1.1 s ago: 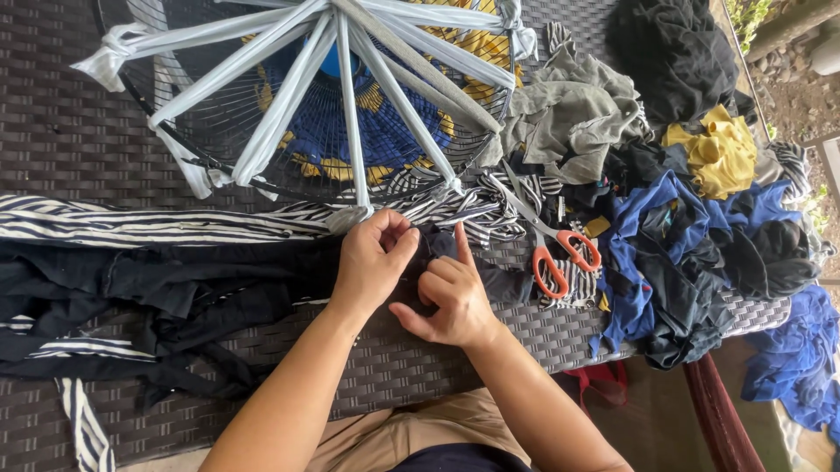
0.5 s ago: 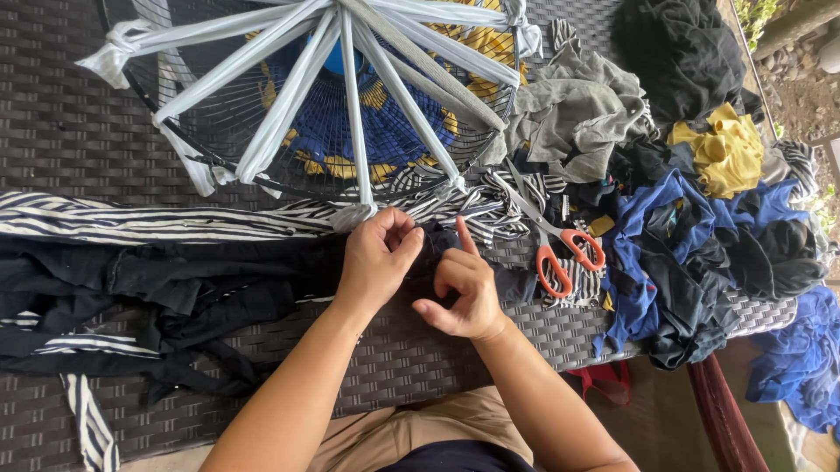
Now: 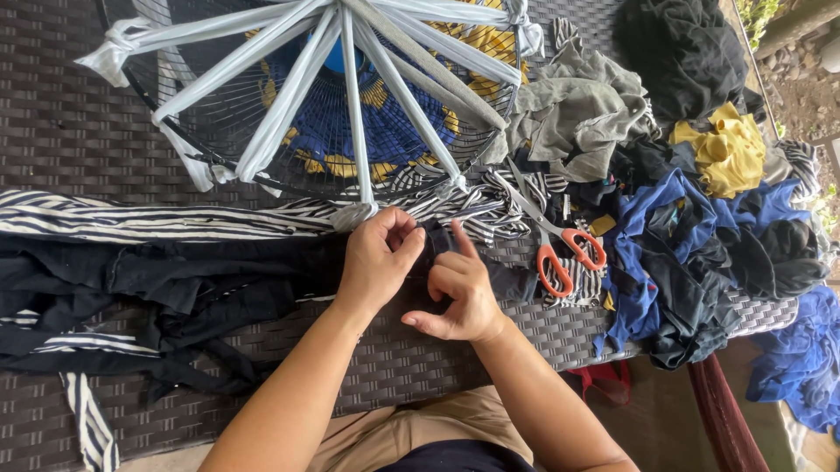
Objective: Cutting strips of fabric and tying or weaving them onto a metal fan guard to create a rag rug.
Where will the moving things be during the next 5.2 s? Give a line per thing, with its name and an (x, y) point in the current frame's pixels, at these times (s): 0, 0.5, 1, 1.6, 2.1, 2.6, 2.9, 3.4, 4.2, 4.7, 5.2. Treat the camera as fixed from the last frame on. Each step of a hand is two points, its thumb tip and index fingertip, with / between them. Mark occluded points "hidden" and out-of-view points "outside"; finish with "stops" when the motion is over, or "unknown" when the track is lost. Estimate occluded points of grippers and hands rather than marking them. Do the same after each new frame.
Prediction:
black fabric strip: (436, 243) (434, 238) (434, 238) (434, 241) (437, 251) (453, 256) (451, 255) (445, 246) (447, 247) stops
left hand: (424, 232)/(415, 235) (422, 231)/(415, 234) (422, 231)/(415, 233) (420, 231)/(413, 234) (412, 223)/(407, 229) (427, 238)/(426, 239) (432, 242)/(433, 243) (438, 246)/(438, 247) (443, 259)/(442, 250) (442, 255)/(435, 251) (444, 246)/(440, 248)
right hand: (405, 316)/(447, 301) (401, 304)/(453, 293) (420, 265)/(429, 254) (426, 264)/(445, 263) (448, 292)/(454, 278) (485, 263)/(485, 255) (479, 251)/(473, 245) (449, 258)/(453, 253) (452, 253)/(457, 253) (451, 251)/(453, 251) (464, 249)/(468, 247)

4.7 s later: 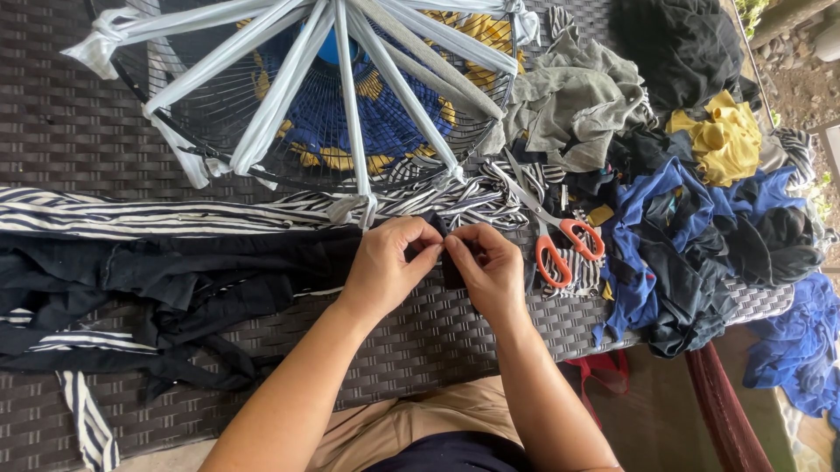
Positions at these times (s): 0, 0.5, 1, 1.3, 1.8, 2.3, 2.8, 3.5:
black fabric strip: (444, 241) (449, 243) (455, 249) (466, 246) (467, 225) (455, 247) (469, 256) (448, 247)
left hand: (439, 247)/(432, 244) (441, 238)/(437, 240) (449, 250)/(443, 240) (455, 263)/(438, 256) (434, 242)/(421, 244) (435, 240)/(424, 246) (456, 271)/(463, 217) (437, 259)/(443, 259)
right hand: (448, 243)/(450, 243) (461, 241)/(465, 239) (467, 257)/(466, 245) (528, 237)/(516, 234) (599, 221)/(603, 219) (521, 222)/(510, 223) (524, 240)/(506, 245) (465, 250)/(470, 210)

